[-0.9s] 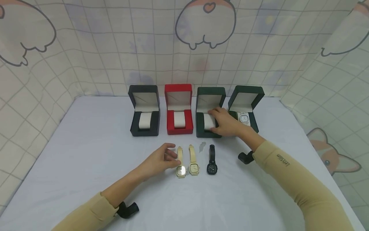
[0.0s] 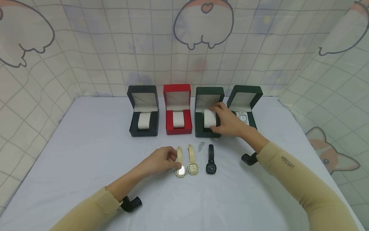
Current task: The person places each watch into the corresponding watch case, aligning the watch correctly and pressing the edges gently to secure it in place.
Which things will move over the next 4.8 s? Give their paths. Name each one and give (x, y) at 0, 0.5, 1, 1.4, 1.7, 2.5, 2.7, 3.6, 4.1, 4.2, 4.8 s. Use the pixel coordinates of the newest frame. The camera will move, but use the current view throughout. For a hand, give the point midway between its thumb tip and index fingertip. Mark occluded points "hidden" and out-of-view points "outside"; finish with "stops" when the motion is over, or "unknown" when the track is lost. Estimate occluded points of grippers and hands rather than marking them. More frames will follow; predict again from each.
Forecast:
gold watch with cream strap: (180, 169) (180, 169) (179, 168) (179, 166) (179, 165) (181, 159) (181, 156) (183, 145) (187, 142) (187, 141) (191, 140)
white watch cushion: (210, 119) (211, 119) (212, 120) (212, 121) (213, 121) (212, 122) (212, 122) (206, 127) (203, 130) (202, 131) (201, 133)
left hand: (179, 160) (180, 162) (178, 162) (179, 160) (180, 158) (180, 151) (180, 149) (183, 139) (186, 135) stops
right hand: (208, 118) (209, 119) (210, 120) (210, 120) (211, 121) (211, 122) (210, 122) (206, 127) (203, 130) (203, 130) (201, 132)

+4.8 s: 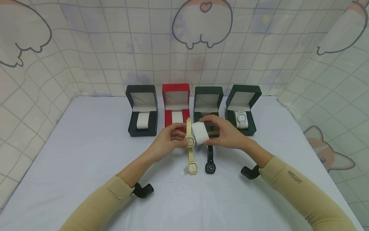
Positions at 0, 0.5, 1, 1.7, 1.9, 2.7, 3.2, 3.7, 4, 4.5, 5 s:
gold watch with cream strap: (190, 139) (190, 139) (191, 139) (193, 134) (193, 133) (193, 129) (194, 129) (195, 131) stops

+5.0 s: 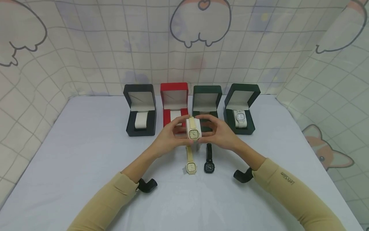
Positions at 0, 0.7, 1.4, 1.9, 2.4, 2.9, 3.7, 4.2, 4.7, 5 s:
gold watch with cream strap: (194, 133) (194, 135) (194, 134) (193, 133) (194, 130) (194, 128) (196, 127) (203, 122) (207, 118) (206, 118)
white watch cushion: (194, 128) (194, 130) (194, 130) (193, 129) (193, 128) (194, 127) (196, 127) (203, 122) (207, 119) (205, 120)

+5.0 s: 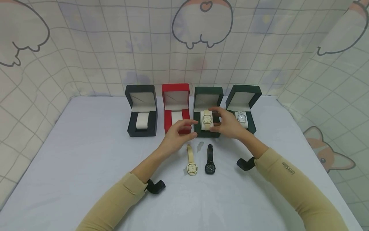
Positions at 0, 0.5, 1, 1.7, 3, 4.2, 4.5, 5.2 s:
left hand: (196, 128) (196, 129) (197, 129) (206, 126) (236, 102) (234, 95) (234, 95) (239, 96)
right hand: (208, 119) (209, 120) (208, 121) (216, 114) (247, 87) (248, 92) (249, 94) (249, 99)

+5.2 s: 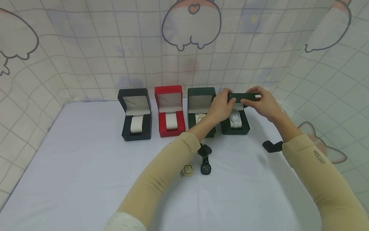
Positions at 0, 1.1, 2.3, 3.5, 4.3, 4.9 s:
left hand: (231, 96) (234, 104) (231, 119) (224, 111) (207, 97) (197, 92)
right hand: (241, 98) (240, 105) (239, 118) (232, 105) (216, 95) (209, 90)

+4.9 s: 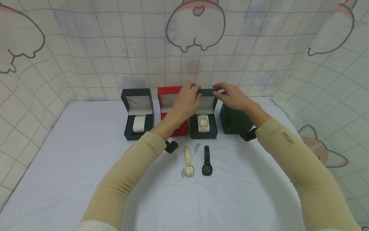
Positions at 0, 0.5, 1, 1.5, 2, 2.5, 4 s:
left hand: (200, 93) (199, 94) (200, 99) (202, 105) (202, 109) (203, 111) (202, 118)
right hand: (211, 92) (210, 93) (210, 98) (211, 105) (209, 109) (210, 111) (208, 119)

